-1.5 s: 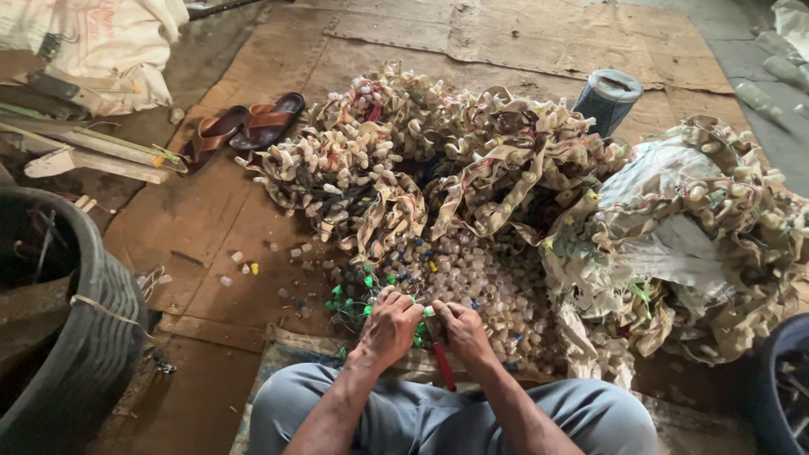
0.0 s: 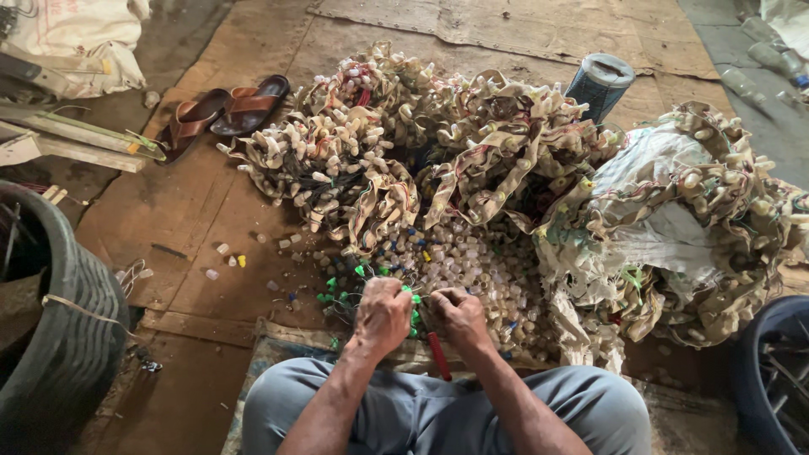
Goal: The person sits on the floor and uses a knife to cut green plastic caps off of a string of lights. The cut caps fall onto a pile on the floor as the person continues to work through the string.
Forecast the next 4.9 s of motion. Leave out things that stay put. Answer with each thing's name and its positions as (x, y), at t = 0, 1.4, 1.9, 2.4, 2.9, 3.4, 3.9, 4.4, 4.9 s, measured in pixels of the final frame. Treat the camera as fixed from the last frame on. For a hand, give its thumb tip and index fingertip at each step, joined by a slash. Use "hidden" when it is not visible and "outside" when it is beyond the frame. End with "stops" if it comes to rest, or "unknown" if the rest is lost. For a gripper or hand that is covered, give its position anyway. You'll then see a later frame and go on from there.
red-handled cutters: (432, 337) (418, 320) (418, 318) (418, 316) (425, 317) (443, 315) (444, 335) stops
string of lights with green caps: (364, 301) (358, 306) (357, 306) (358, 305) (357, 303) (364, 302) (380, 294) (378, 270) (390, 300)
left hand: (410, 301)/(407, 300) (390, 275)/(387, 276) (391, 278)/(388, 279) (393, 282)/(391, 280) (388, 275)/(387, 273) (389, 286)/(386, 270) (367, 290)/(363, 265) (348, 254)/(340, 232) (371, 286)/(369, 270)
right hand: (434, 295)/(428, 297) (424, 357)/(425, 344) (433, 349)/(428, 340) (429, 351)/(424, 340) (415, 320)/(421, 336) (437, 323)/(437, 330) (437, 328)/(448, 331) (459, 283)/(455, 275) (404, 307)/(413, 295)

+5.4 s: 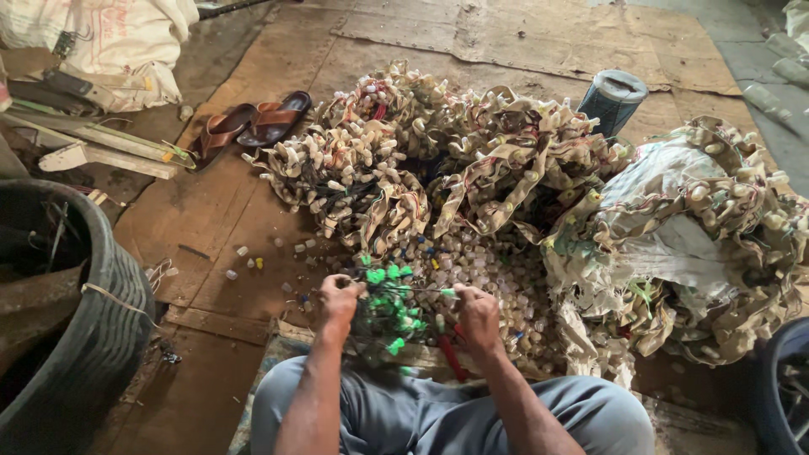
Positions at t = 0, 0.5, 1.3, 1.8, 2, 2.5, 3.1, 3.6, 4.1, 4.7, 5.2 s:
red-handled cutters: (447, 341) (447, 341) (447, 341) (447, 341) (447, 341) (447, 341) (448, 343) (435, 304) (421, 302) (424, 303) (445, 287)
string of lights with green caps: (387, 307) (371, 303) (359, 309) (361, 307) (362, 305) (372, 306) (362, 305) stops
left hand: (362, 282)/(352, 276) (423, 306)/(422, 294) (415, 307)/(422, 299) (418, 301)/(425, 293) (416, 298)/(420, 292) (410, 295)/(410, 290) (408, 281)/(409, 277) (389, 267)/(391, 268) (389, 265)/(390, 268) (393, 272)/(392, 271) (380, 257)/(368, 240)
right hand: (460, 285)/(452, 294) (444, 297)/(439, 317) (438, 314)/(429, 289) (443, 292)/(440, 283) (445, 287)/(438, 276) (448, 275)/(444, 282) (453, 345)/(449, 345) (445, 335)/(439, 332) (436, 337)/(430, 325) (435, 330)/(436, 319) (443, 302)/(447, 309)

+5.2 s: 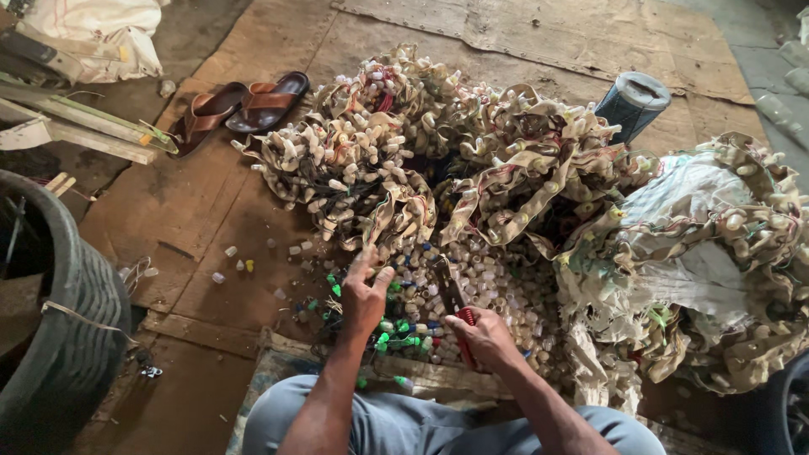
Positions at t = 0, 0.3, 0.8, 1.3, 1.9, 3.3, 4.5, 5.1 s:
red-handled cutters: (455, 305) (445, 326) (450, 354) (450, 354) (450, 354) (450, 354) (430, 324) (429, 315)
left hand: (387, 268)/(374, 248) (397, 313)/(395, 314) (393, 301)/(394, 293) (415, 314)/(418, 307) (415, 307)/(418, 302) (419, 303)/(420, 297) (397, 284)/(396, 284) (402, 285)/(399, 282)
right hand: (451, 318)/(454, 325) (448, 347)/(442, 346) (443, 327)/(450, 307) (430, 297)/(429, 313) (436, 302)/(432, 299) (458, 290)/(469, 271) (437, 357)/(436, 345) (428, 335)/(427, 336)

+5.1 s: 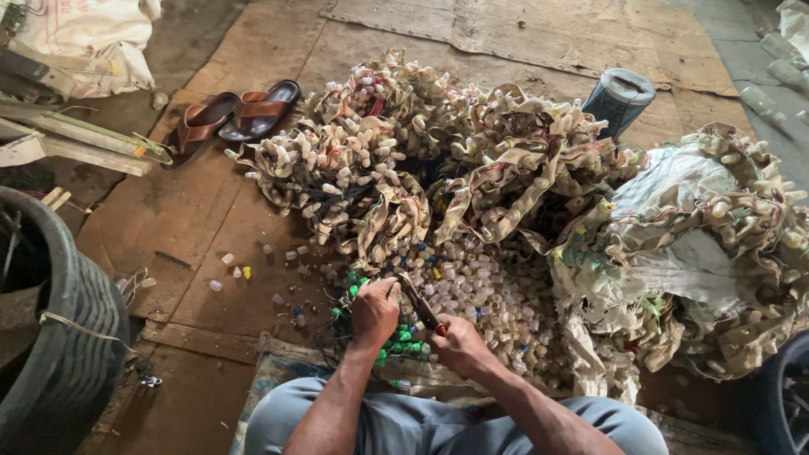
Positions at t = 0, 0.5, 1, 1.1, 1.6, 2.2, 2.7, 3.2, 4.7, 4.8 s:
red-handled cutters: (425, 313) (457, 295) (455, 324) (457, 325) (456, 339) stops
left hand: (398, 285)/(395, 283) (394, 287)/(391, 278) (433, 350)/(425, 338) (430, 351)/(427, 344) (414, 326)/(415, 318) (423, 312)/(425, 307) (418, 316)/(423, 312) (424, 314)/(426, 308) (422, 304)/(421, 302) (421, 304)/(420, 302)
right hand: (426, 334)/(425, 335) (447, 306)/(457, 320) (454, 327)/(461, 337) (456, 329)/(465, 340) (427, 345)/(425, 334) (437, 303)/(436, 310) (434, 314)/(433, 305) (437, 304)/(434, 303) (437, 306)/(435, 295) (440, 304)/(437, 293)

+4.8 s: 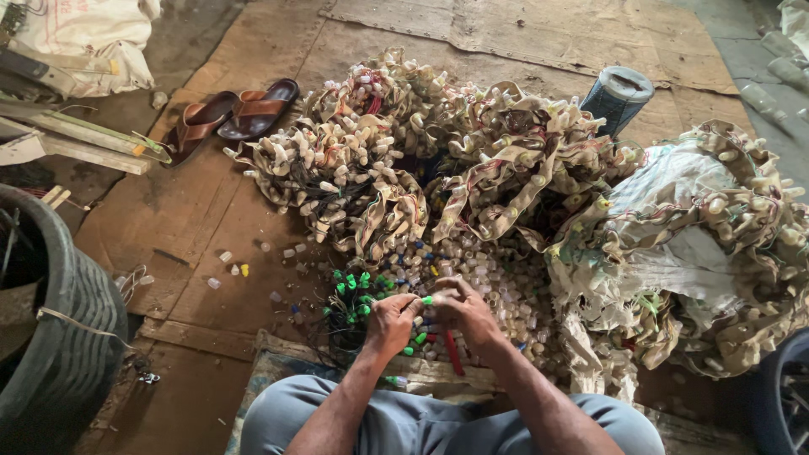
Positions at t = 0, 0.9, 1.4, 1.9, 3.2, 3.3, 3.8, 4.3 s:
red-handled cutters: (449, 335) (449, 335) (443, 321) (422, 322) (424, 325) stops
left hand: (419, 301)/(418, 299) (423, 306)/(422, 292) (398, 289)/(399, 285) (382, 281)/(386, 285) (387, 287)/(388, 289) (388, 287)/(388, 287) (391, 295)/(391, 293) (383, 300)/(389, 297)
right hand: (437, 301)/(435, 290) (438, 297)/(430, 297) (459, 327)/(460, 322) (447, 353)/(434, 342) (445, 353)/(432, 335) (444, 354)/(431, 337) (449, 353)/(436, 336) (458, 346)/(446, 330)

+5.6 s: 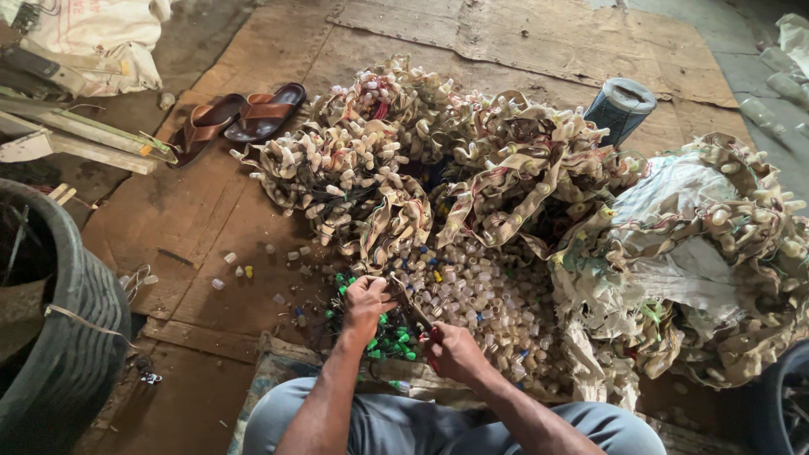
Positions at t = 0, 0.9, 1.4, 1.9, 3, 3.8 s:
red-handled cutters: (417, 317) (414, 320) (448, 297) (460, 329) hidden hidden
string of lights with green caps: (370, 322) (370, 323) (376, 325) (377, 314) (393, 283) (383, 319)
left hand: (382, 279)/(387, 281) (385, 285)/(385, 288) (382, 277)/(386, 277) (395, 350)/(394, 333) (334, 217)/(339, 206) (421, 378)/(420, 373)
right hand: (426, 341)/(424, 348) (415, 344)/(423, 347) (447, 315)/(449, 323) (458, 338)/(464, 347) (436, 335)/(428, 311) (437, 352)/(432, 340)

